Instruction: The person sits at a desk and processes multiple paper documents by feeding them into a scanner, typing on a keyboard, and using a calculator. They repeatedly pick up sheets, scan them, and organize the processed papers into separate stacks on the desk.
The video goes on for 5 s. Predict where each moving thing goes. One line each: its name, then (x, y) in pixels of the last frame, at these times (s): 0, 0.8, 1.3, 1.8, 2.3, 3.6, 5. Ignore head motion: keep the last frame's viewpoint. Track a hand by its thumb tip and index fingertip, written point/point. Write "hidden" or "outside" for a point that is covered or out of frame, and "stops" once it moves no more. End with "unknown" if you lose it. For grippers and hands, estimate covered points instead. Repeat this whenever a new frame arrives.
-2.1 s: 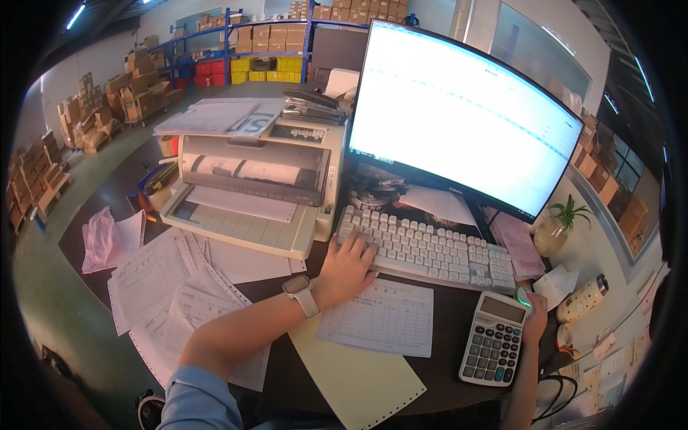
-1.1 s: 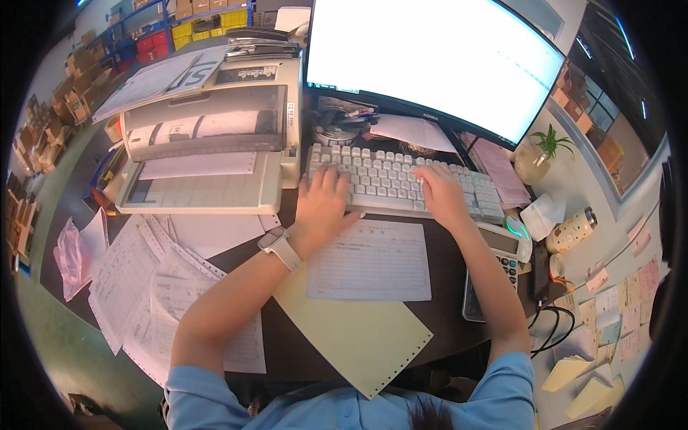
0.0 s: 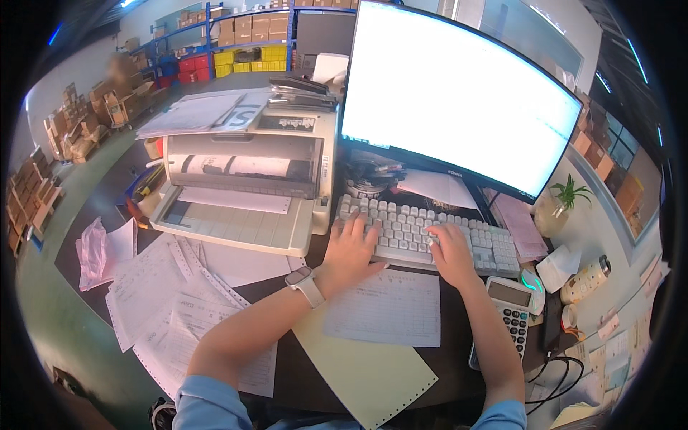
computer mouse with coloured lights: (533, 288) (528, 274) (528, 283) (532, 282) (533, 283) hidden hidden
left hand: (379, 264)/(377, 223) (379, 264)/(371, 219) (374, 263)/(367, 222) stops
right hand: (435, 243)/(431, 231) (523, 263)/(522, 259) (528, 289)/(535, 273) (528, 289)/(535, 275) (531, 287)/(537, 274) (519, 249)/(509, 260) (520, 248)/(515, 251)

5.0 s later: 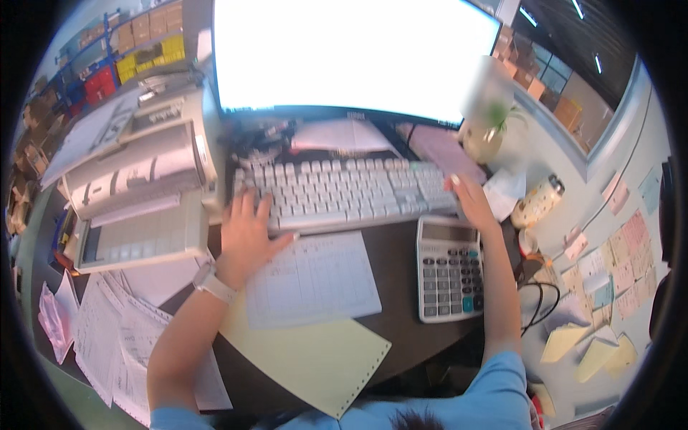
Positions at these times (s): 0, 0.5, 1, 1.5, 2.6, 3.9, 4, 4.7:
computer mouse with coloured lights: hidden (472, 215) (478, 214) (479, 215) (490, 223) stops
right hand: (455, 182)/(450, 186) (470, 222)/(476, 206) (472, 222)/(479, 208) (474, 222)/(480, 208) (452, 199)/(447, 202) (447, 180)/(445, 188) (448, 180)/(446, 189) (428, 198)/(426, 201)

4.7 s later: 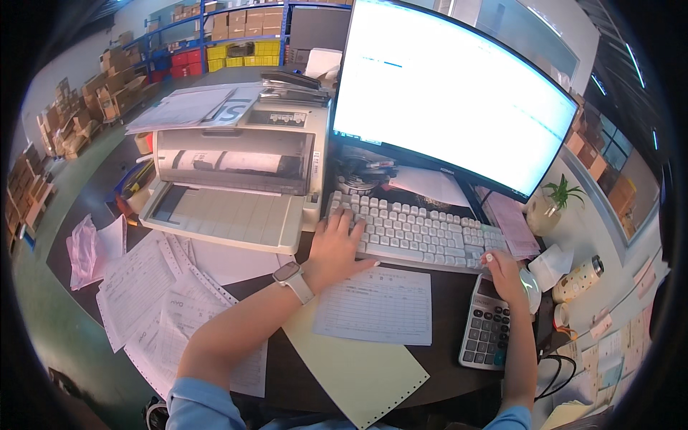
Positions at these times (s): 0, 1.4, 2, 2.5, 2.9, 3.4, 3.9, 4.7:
right hand: (489, 257)/(486, 260) (509, 254)/(509, 252) (529, 283)/(537, 271) (520, 289)/(526, 275) (519, 289)/(526, 275) (518, 292)/(524, 277) (518, 292)/(524, 278) (505, 249)/(501, 249)

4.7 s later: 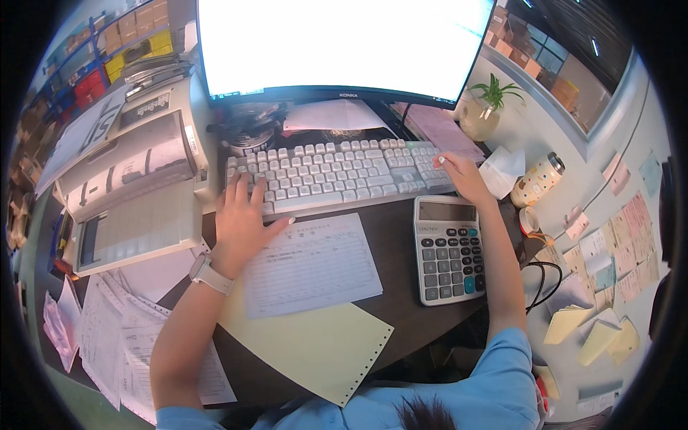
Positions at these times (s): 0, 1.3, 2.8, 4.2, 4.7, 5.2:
left hand: (282, 220)/(262, 181) (316, 384)/(331, 359) (293, 393)/(300, 382) (363, 370)/(334, 365) (369, 367)/(340, 363) (372, 368)/(342, 360)
right hand: (441, 162)/(437, 164) (471, 206)/(473, 189) (471, 205)/(471, 188) (449, 169)/(443, 176) (448, 162)/(447, 160) (480, 183)/(483, 175)

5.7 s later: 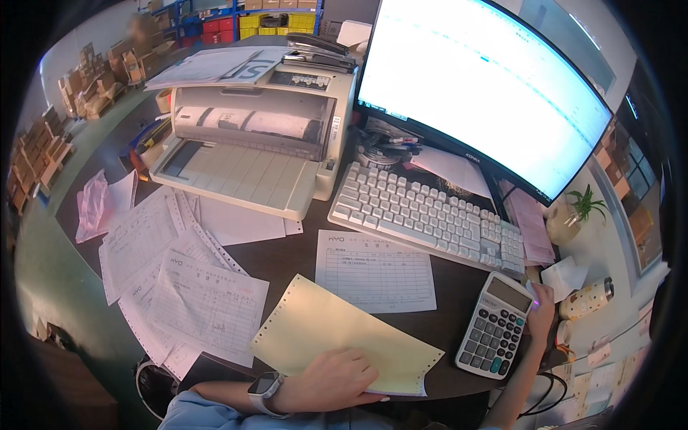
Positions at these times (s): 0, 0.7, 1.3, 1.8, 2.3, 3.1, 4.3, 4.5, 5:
computer mouse with coloured lights: (533, 297) (533, 299) (531, 316) (531, 316) (534, 299) (529, 291) stops
right hand: (530, 300)/(535, 285) (528, 303)/(533, 286) (527, 265)/(521, 266) (529, 259)/(524, 266) (529, 306)/(539, 291) (523, 300)/(533, 285) (525, 299)/(535, 285) (525, 299)/(534, 285) (534, 300)/(547, 284)

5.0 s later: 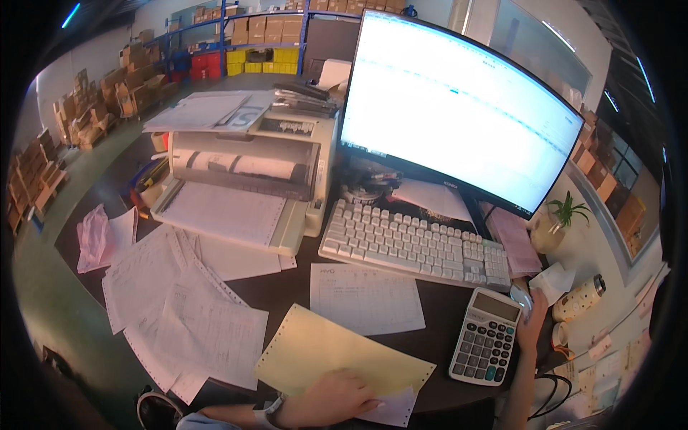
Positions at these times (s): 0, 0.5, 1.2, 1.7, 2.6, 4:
yellow perforated form set: (344, 361) (372, 362) (410, 349) (405, 350) (401, 351) (397, 351)
creased white printed form: (212, 335) (212, 335) (215, 335) (217, 338) (217, 337) (255, 193)
left hand: (378, 405)/(363, 397) (421, 415)/(400, 408) (248, 398)/(238, 363) (241, 393)/(240, 370) (241, 394)/(240, 370) (222, 220)/(235, 207)
right hand: (525, 309)/(536, 292) (397, 429)/(436, 368) (461, 385)/(460, 396) (455, 390)/(458, 388) (443, 395)/(459, 384) (444, 392)/(455, 376)

